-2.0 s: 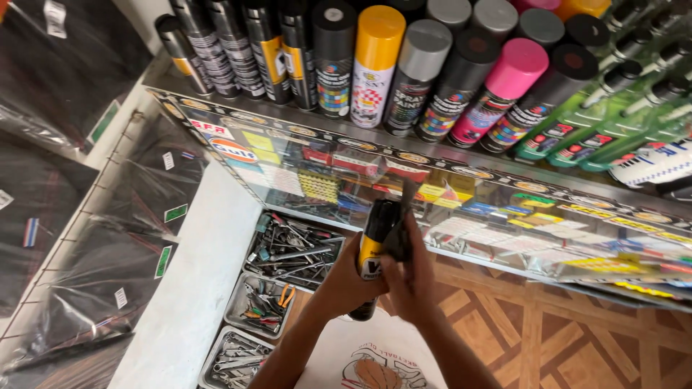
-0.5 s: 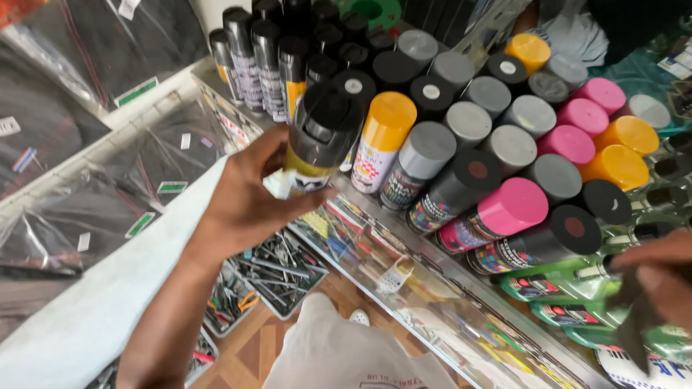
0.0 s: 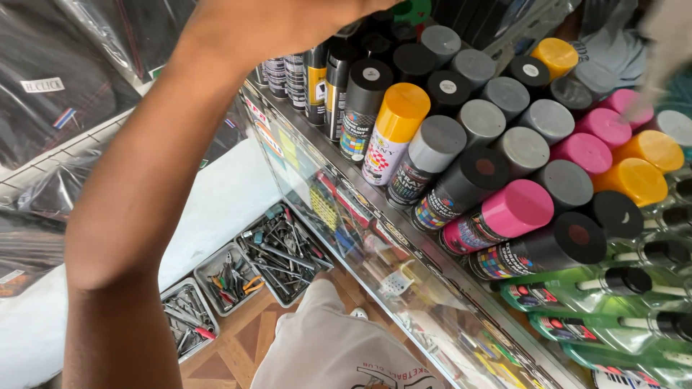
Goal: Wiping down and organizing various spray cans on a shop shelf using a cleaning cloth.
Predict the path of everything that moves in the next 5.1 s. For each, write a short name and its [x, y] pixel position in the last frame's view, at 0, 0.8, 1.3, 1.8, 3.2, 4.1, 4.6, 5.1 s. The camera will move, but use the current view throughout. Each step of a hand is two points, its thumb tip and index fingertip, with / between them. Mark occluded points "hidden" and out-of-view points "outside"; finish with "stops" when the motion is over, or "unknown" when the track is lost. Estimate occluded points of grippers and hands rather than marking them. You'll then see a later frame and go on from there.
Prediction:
black and yellow VS1 spray can: [337, 45] outside outside outside hidden hidden hidden hidden
black and yellow VS1 spray can: hidden hidden hidden hidden outside outside outside [421, 228]
grey cleaning cloth: [596, 175] outside outside outside [415, 8] outside [564, 60] outside
left hand: [398, 3]/[337, 16] outside outside outside [354, 11]/outside [397, 18]/outside [448, 22]/outside [430, 271]/[437, 216]

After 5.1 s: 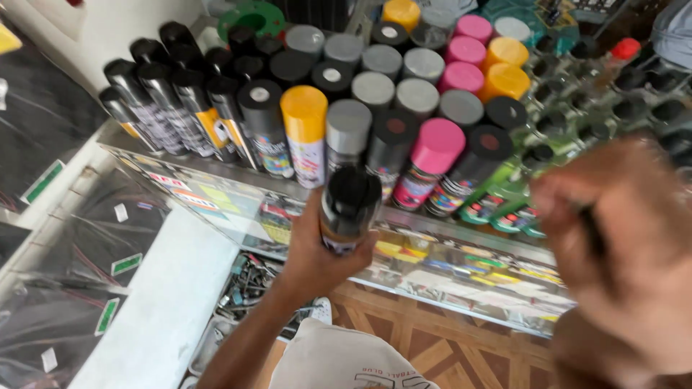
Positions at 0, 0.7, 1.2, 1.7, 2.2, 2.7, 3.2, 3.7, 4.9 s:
black and yellow VS1 spray can: [346, 214] [283, 387] [398, 352] [366, 337] [294, 338] [310, 333] [360, 336] [376, 339] [380, 336]
grey cleaning cloth: [592, 232] outside outside outside [343, 348] [309, 284] [365, 269] [391, 280] [391, 296]
left hand: [372, 244]/[353, 198] [303, 377]/[284, 353] [409, 346]/[389, 327] [375, 333]/[360, 310] [303, 334]/[291, 306] [299, 325]/[303, 289] [348, 321]/[351, 279] [353, 327]/[371, 297] [376, 329]/[380, 298]
right hand: [556, 239]/[541, 230] outside outside outside [347, 384]/[343, 334] [300, 340]/[306, 294] [346, 348]/[364, 271] [370, 365]/[393, 295] [387, 334]/[389, 281]

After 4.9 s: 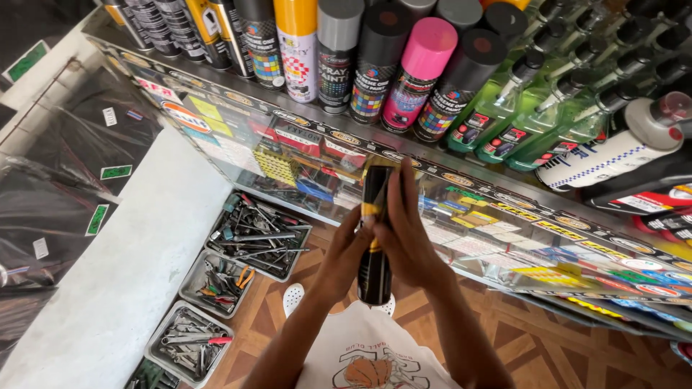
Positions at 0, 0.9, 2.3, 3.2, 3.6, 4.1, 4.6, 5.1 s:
black and yellow VS1 spray can: [375, 236] [348, 210] [348, 225] [385, 238] [359, 214] [376, 242] [382, 249] [378, 224]
grey cleaning cloth: [389, 194] hidden hidden [410, 188] [402, 183] [392, 177] [401, 190] [398, 246]
left hand: [372, 227]/[378, 204] [329, 201]/[353, 195] [329, 214]/[347, 198] [380, 222]/[389, 206] [349, 200]/[362, 187] [369, 222]/[386, 213] [375, 224]/[388, 208] [374, 206]/[383, 196]
right hand: [381, 231]/[390, 178] [337, 320]/[339, 245] [354, 329]/[355, 265] [397, 223]/[389, 197] [370, 286]/[356, 263] [387, 225]/[373, 202] [407, 212]/[395, 182] [394, 275]/[389, 251]

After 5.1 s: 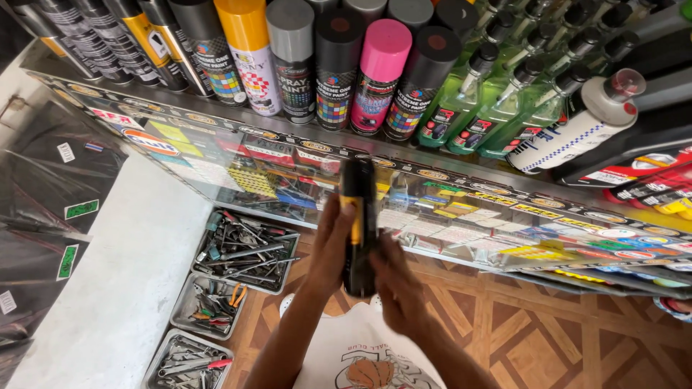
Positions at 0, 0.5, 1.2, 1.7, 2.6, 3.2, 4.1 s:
black and yellow VS1 spray can: [358, 227] [357, 222] [346, 222] [336, 226] [354, 259] [332, 236] [284, 223]
grey cleaning cloth: [381, 246] [364, 266] [378, 268] [390, 276] [347, 227] [340, 203] [294, 219]
left hand: [351, 211]/[360, 199] [356, 211]/[360, 206] [365, 217]/[352, 210] [343, 212]/[331, 199] [376, 262]/[375, 243] [355, 256]/[343, 217] [294, 232]/[295, 181]
right hand: [380, 276]/[372, 253] [363, 306]/[360, 262] [385, 282]/[381, 246] [380, 267]/[384, 264] [373, 234]/[363, 185] [337, 236]/[339, 200] [281, 241]/[292, 207]

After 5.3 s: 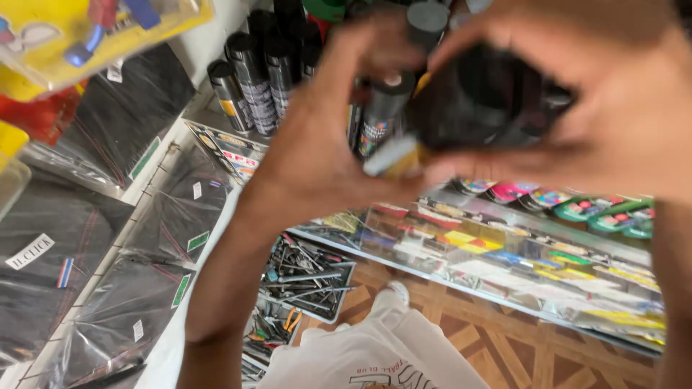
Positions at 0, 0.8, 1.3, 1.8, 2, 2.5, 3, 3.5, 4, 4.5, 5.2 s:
black and yellow VS1 spray can: [460, 113] outside outside outside outside outside outside hidden hidden hidden hidden
black and yellow VS1 spray can: [322, 108] [322, 108] [322, 108] [322, 108] [322, 108] [317, 93] [295, 108] [381, 228] [485, 274] [569, 298] [526, 281]
grey cleaning cloth: hidden hidden hidden [388, 16] [399, 10] outside outside [513, 198] [508, 318] [646, 278] [573, 333]
left hand: [429, 179]/[395, 40] outside outside [348, 105]/[331, 75] [352, 116]/[315, 79] [330, 121]/[324, 62] [323, 108]/[280, 84] [396, 216]/[368, 174] [497, 268]/[480, 224] [594, 314]/[572, 267] [551, 300]/[535, 257]

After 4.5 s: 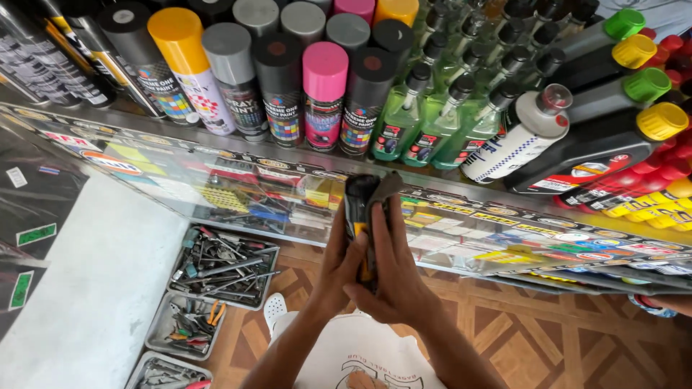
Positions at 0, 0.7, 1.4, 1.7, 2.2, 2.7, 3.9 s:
black and yellow VS1 spray can: [361, 229] [330, 219] [345, 249] [322, 222] [333, 205] [368, 213] [333, 210]
grey cleaning cloth: [384, 192] [354, 258] [372, 239] [346, 268] [354, 252] [387, 250] [342, 258]
left hand: [358, 235]/[350, 198] [328, 229]/[321, 194] [349, 255]/[347, 235] [328, 241]/[321, 206] [330, 224]/[327, 194] [367, 234]/[372, 207] [332, 233]/[333, 200]
right hand: [347, 288]/[372, 217] [329, 338]/[349, 268] [326, 323]/[363, 254] [314, 348]/[340, 278] [320, 334]/[350, 265] [343, 321]/[389, 258] [316, 332]/[345, 264]

